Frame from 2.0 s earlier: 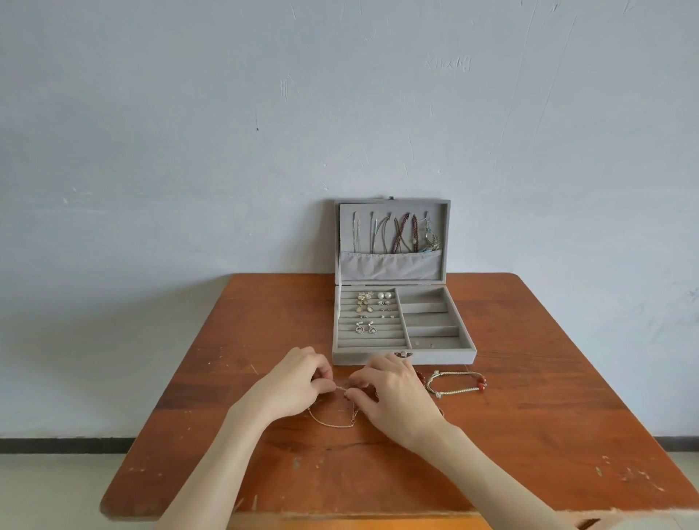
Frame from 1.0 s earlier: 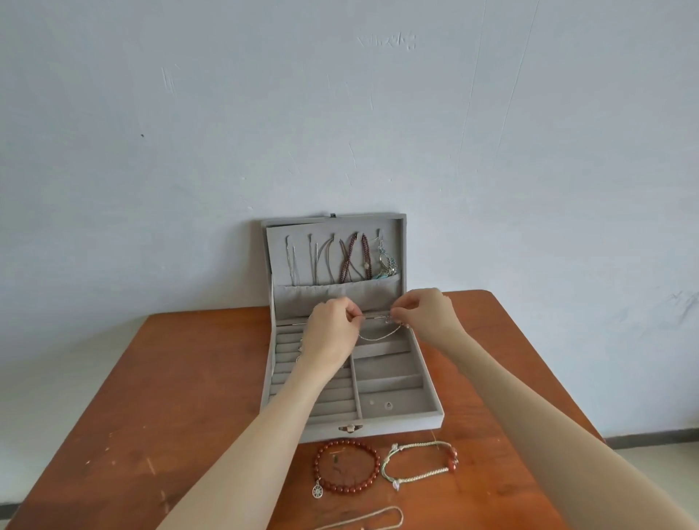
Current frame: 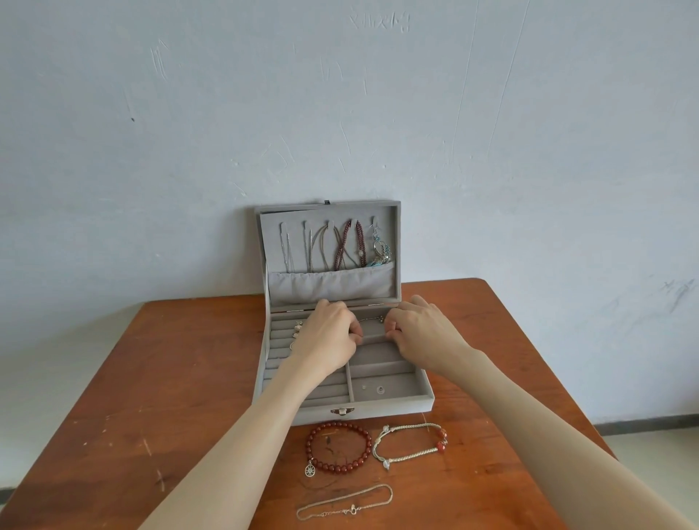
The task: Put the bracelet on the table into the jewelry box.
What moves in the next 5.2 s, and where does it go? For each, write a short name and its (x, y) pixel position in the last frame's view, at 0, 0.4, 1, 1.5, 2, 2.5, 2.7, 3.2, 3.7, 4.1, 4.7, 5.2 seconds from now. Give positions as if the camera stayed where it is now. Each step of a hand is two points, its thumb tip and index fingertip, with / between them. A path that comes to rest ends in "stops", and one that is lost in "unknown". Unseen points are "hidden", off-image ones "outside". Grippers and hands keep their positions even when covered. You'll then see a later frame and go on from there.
white bracelet with red accent beads: (410, 443) (410, 443) (410, 443) (416, 449) (386, 352) (377, 349) (375, 350) (383, 356) stops
red bead bracelet: (339, 447) (339, 447) (339, 447) (339, 447) (339, 447) (339, 447) (339, 447) (339, 447) (348, 443) (426, 362) (457, 308) (459, 304)
left hand: (356, 328)/(360, 333) (356, 327)/(359, 331) (380, 400)/(378, 400) (416, 434)/(416, 416) (360, 336)/(361, 338) (359, 340)/(357, 344) (359, 339)/(356, 338) (338, 436)/(342, 430) (333, 454)/(332, 449) (414, 353)/(416, 347) (446, 294)/(441, 294) (447, 287)/(441, 285)
right hand: (389, 325)/(386, 323) (389, 327)/(388, 324) (417, 398)/(423, 400) (424, 416)/(432, 432) (403, 336)/(408, 343) (392, 330)/(397, 334) (394, 322)/(398, 321) (371, 438)/(360, 435) (371, 439)/(368, 439) (455, 345)/(447, 350) (474, 295)/(471, 297) (481, 288)/(477, 291)

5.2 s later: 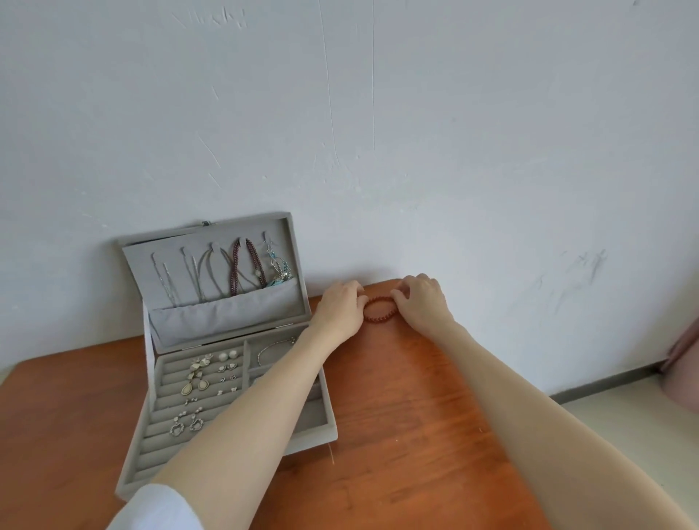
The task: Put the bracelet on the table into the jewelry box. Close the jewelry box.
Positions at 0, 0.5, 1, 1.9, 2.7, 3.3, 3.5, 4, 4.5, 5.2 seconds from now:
silver chain bracelet: outside outside outside (359, 445) (400, 330) (396, 335) (385, 344) stops
gray jewelry box: (230, 348) (230, 348) (230, 348) (230, 348) (230, 348) (230, 348) (230, 348) (233, 342) (230, 344) (227, 404)
left hand: (363, 294)/(360, 292) (302, 427)/(307, 409) outside (333, 439)/(334, 425) (380, 323)/(381, 331) (379, 325)/(376, 315) (329, 341)/(334, 332) (171, 273)/(169, 241) (163, 260)/(167, 234) (157, 458)/(182, 426)
right hand: (397, 290)/(397, 293) (350, 412)/(345, 397) (289, 529)/(290, 501) (385, 425)/(386, 440) (420, 318)/(417, 319) (412, 317)/(410, 309) (382, 317)/(377, 307) (258, 238)/(256, 212) (242, 229)/(247, 222) (295, 418)/(275, 401)

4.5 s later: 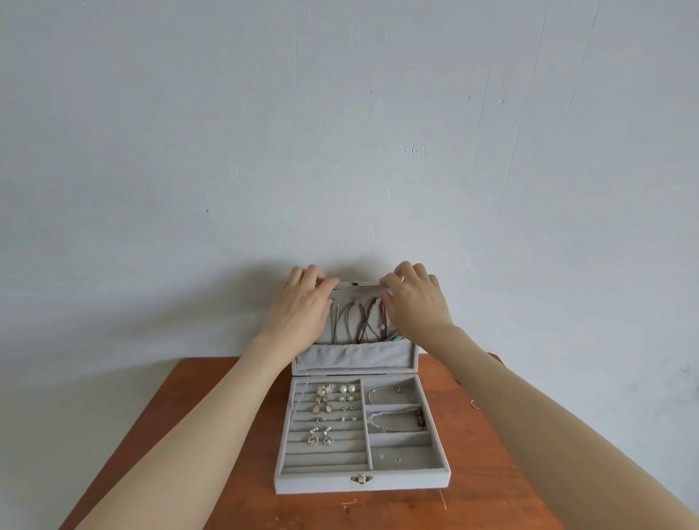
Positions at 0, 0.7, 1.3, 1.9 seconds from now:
gray jewelry box: (357, 378) (360, 429) (359, 429) (357, 411)
left hand: (323, 301)/(330, 282) (308, 458)/(338, 434) (348, 518)/(364, 489) (352, 439)/(346, 426)
right hand: (385, 288)/(386, 283) (416, 455)/(406, 434) (413, 481)/(402, 443) (383, 452)/(389, 420)

